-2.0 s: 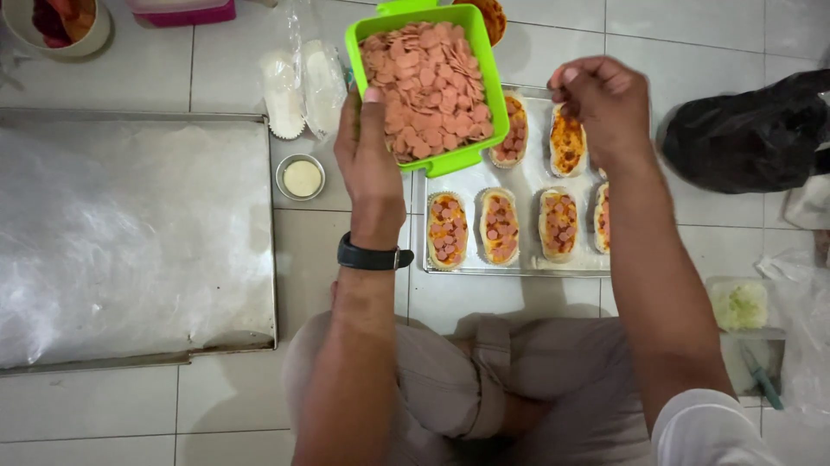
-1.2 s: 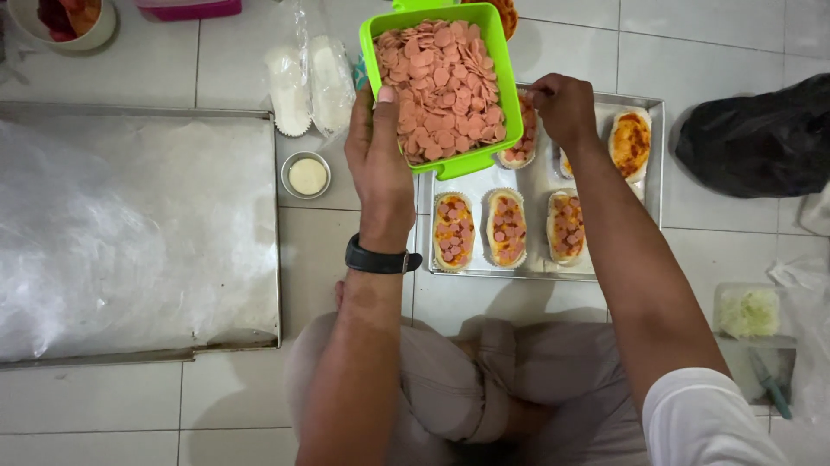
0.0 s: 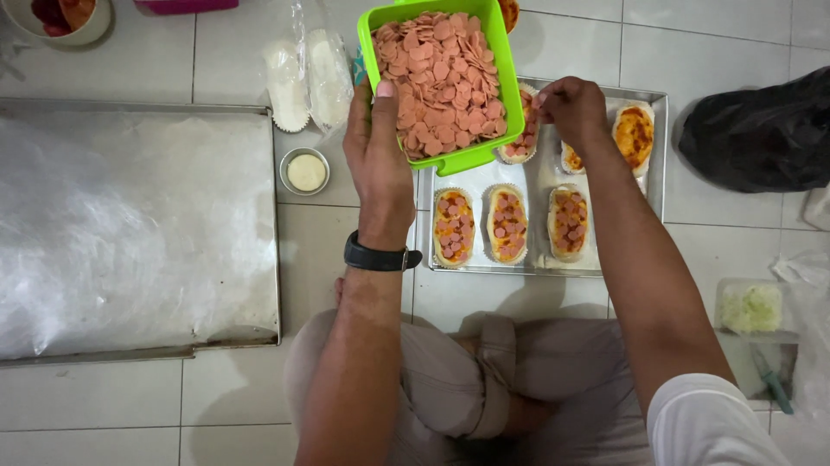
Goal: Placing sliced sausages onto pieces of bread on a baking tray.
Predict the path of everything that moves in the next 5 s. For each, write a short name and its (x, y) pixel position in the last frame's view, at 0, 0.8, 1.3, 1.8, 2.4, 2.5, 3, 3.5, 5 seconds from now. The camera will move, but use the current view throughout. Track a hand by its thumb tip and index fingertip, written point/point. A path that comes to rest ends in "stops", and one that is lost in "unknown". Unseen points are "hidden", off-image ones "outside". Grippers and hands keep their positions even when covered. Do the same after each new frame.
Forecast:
green container of sliced sausages: (440, 82) (463, 95) (430, 75) (437, 75) (439, 78) (441, 78) (442, 79) (432, 96) (494, 127)
left hand: (383, 89)/(379, 63) (408, 94)/(415, 73) (370, 85)/(369, 67) (375, 84)/(378, 66) (379, 85)/(372, 71) (381, 87)/(372, 72) (379, 86)/(379, 68) (373, 102)/(390, 105) (444, 113)/(450, 101)
right hand: (543, 95)/(541, 98) (471, 115)/(471, 101) (581, 65)/(579, 67) (538, 99)/(537, 99) (541, 91)/(540, 90) (542, 91)/(535, 87) (631, 86)/(623, 73) (595, 262)/(592, 250) (595, 113)/(595, 99)

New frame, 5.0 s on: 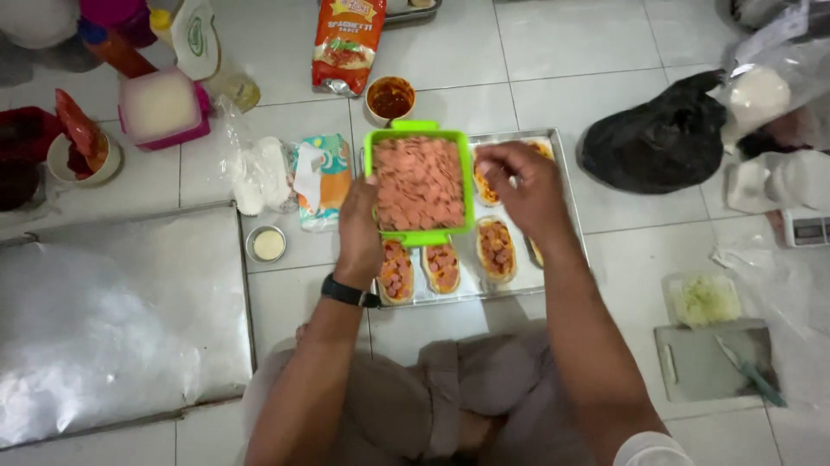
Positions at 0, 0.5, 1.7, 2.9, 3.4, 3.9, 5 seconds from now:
green container of sliced sausages: (418, 184) (433, 191) (393, 176) (406, 180) (425, 193) (426, 193) (405, 182)
pinch of pink sausage slices: hidden hidden hidden hidden (436, 206) (465, 185) (500, 201)
left hand: (370, 181)/(380, 170) (391, 184)/(387, 174) (344, 183)/(362, 175) (357, 183)/(373, 176) (382, 192)/(388, 181) (378, 193)/(386, 185) (355, 184)/(371, 174)
right hand: (486, 161)/(485, 150) (444, 223)/(437, 199) (513, 168)/(511, 160) (502, 168)/(505, 168) (442, 220)/(436, 203) (468, 187)/(469, 179) (507, 203)/(503, 196)

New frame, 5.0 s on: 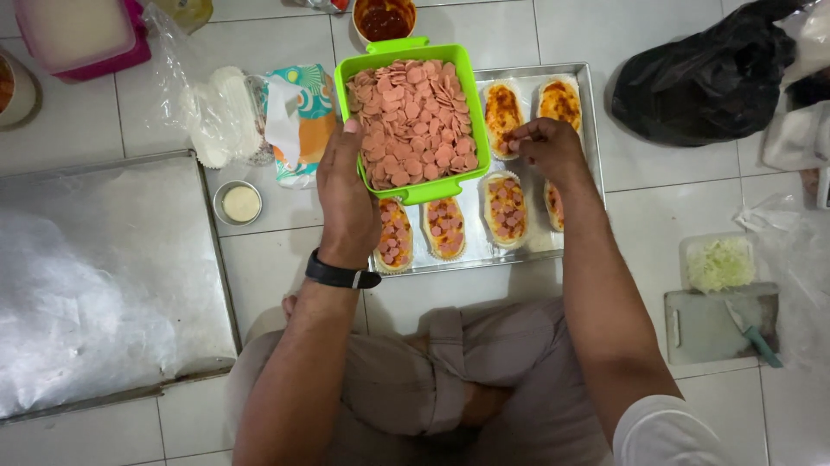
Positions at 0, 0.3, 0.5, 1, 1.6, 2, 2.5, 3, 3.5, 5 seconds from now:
green container of sliced sausages: (412, 122) (411, 121) (410, 119) (410, 120) (411, 120) (413, 119) (413, 118) (415, 118) (404, 112) (361, 90)
pinch of pink sausage slices: (511, 141) (511, 139) (510, 137) (517, 136) (515, 130) (520, 126) hidden hidden hidden hidden
left hand: (349, 124)/(368, 109) (347, 125)/(370, 112) (348, 126)/(369, 119) (347, 126)/(368, 109) (347, 125)/(371, 110) (350, 127)/(371, 114) (350, 124)/(368, 107) (353, 125)/(369, 101) (337, 121)/(358, 99) (279, 124)/(313, 86)
right hand: (518, 144)/(515, 135) (520, 143)/(517, 134) (518, 141)/(514, 133) (523, 132)/(522, 128) (523, 127)/(522, 121) (523, 124)/(520, 117) (534, 121)/(530, 111) (508, 135)/(506, 126) (511, 123)/(512, 118) (464, 126)/(471, 96)

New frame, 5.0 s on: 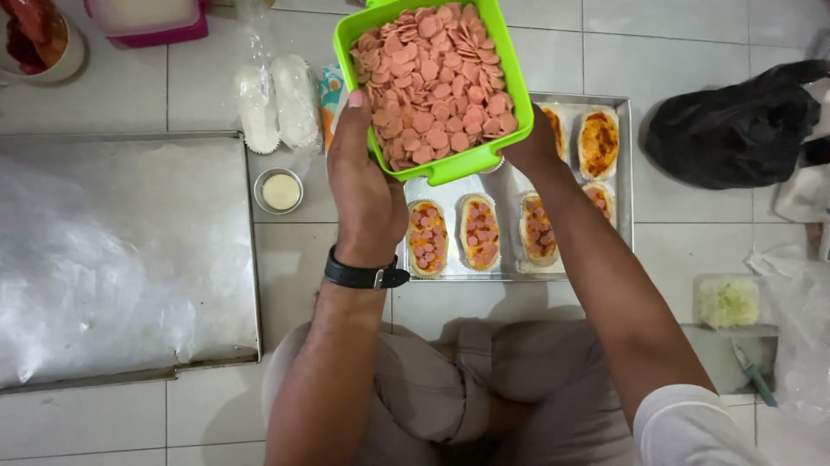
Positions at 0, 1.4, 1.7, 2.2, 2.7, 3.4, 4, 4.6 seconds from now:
green container of sliced sausages: (433, 83) (441, 85) (441, 88) (446, 88) (443, 87) (448, 88) stops
left hand: (352, 104)/(384, 74) (361, 106)/(393, 85) (359, 108)/(389, 84) (361, 106)/(393, 80) (358, 107)/(390, 80) (362, 105)/(395, 78) (367, 103)/(394, 80) (369, 101)/(399, 76)
right hand: (492, 142)/(503, 114) (559, 121)/(562, 116) (545, 136)/(553, 131) (547, 127)/(554, 124) (511, 133)/(520, 98) (511, 144)/(518, 108) (522, 193)/(528, 160) (517, 155)/(524, 117)

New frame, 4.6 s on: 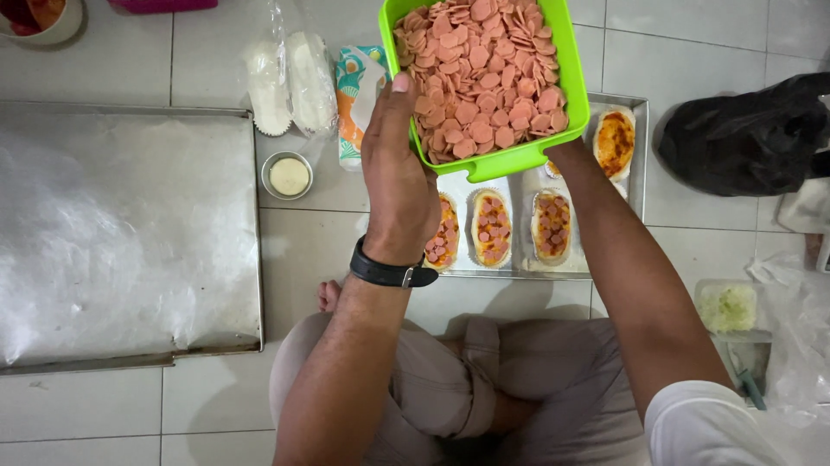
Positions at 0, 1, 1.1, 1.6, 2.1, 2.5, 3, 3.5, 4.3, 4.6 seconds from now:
green container of sliced sausages: (484, 75) (480, 75) (480, 74) (482, 76) (484, 77) (478, 78) (483, 79) (481, 80) (536, 147) (558, 179)
left hand: (395, 84)/(423, 60) (391, 84)/(419, 59) (393, 84)/(420, 61) (393, 85)/(408, 64) (395, 84)/(421, 61) (391, 88)/(423, 67) (395, 86)/(424, 62) (393, 87)/(420, 63) (484, 135)/(467, 121) (517, 161)/(502, 140)
right hand: (526, 152)/(535, 113) (500, 137)/(516, 95) (495, 144)/(513, 96) (485, 153)/(502, 94) (511, 140)/(519, 103) (580, 109)/(578, 106) (565, 117)/(574, 110) (561, 121)/(568, 119) (622, 148)/(625, 136) (541, 192)/(546, 168)

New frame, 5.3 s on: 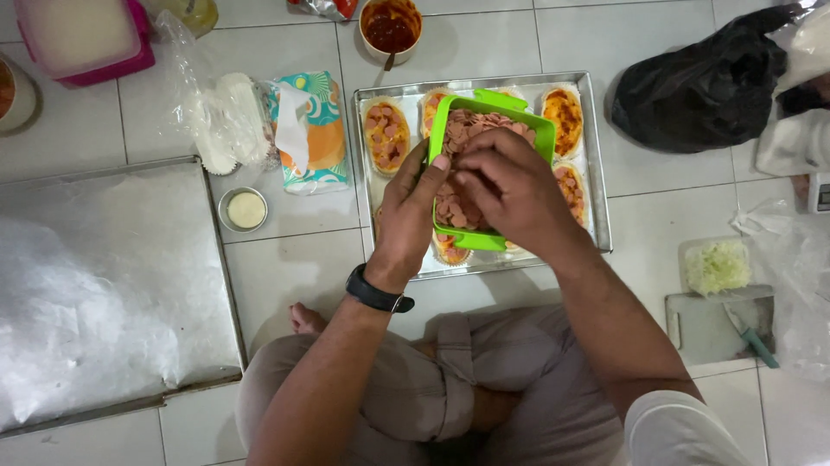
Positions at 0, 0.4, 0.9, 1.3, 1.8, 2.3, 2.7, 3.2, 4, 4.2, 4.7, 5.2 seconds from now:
green container of sliced sausages: (488, 170) (417, 121) (400, 104) (400, 105) (403, 111) (404, 110) (444, 134) (477, 161) (423, 113) (404, 106) (413, 104) (445, 122)
left hand: (441, 160)/(437, 140) (357, 128)/(359, 112) (330, 118)/(346, 92) (330, 117)/(342, 91) (335, 125)/(342, 99) (334, 127)/(337, 111) (385, 136)/(387, 112) (428, 157)/(430, 131) (361, 126)/(378, 114) (336, 119)/(354, 97) (344, 117)/(368, 98) (379, 125)/(378, 105)
right hand: (462, 181)/(462, 166) (559, 97)/(552, 96) (536, 115)/(535, 110) (530, 119)/(530, 113) (531, 108)/(535, 104) (538, 106)/(531, 103) (554, 99)/(548, 88) (485, 161)/(495, 135) (558, 93)/(560, 93) (536, 100)/(535, 98) (526, 100)/(527, 97) (555, 80)/(556, 72)

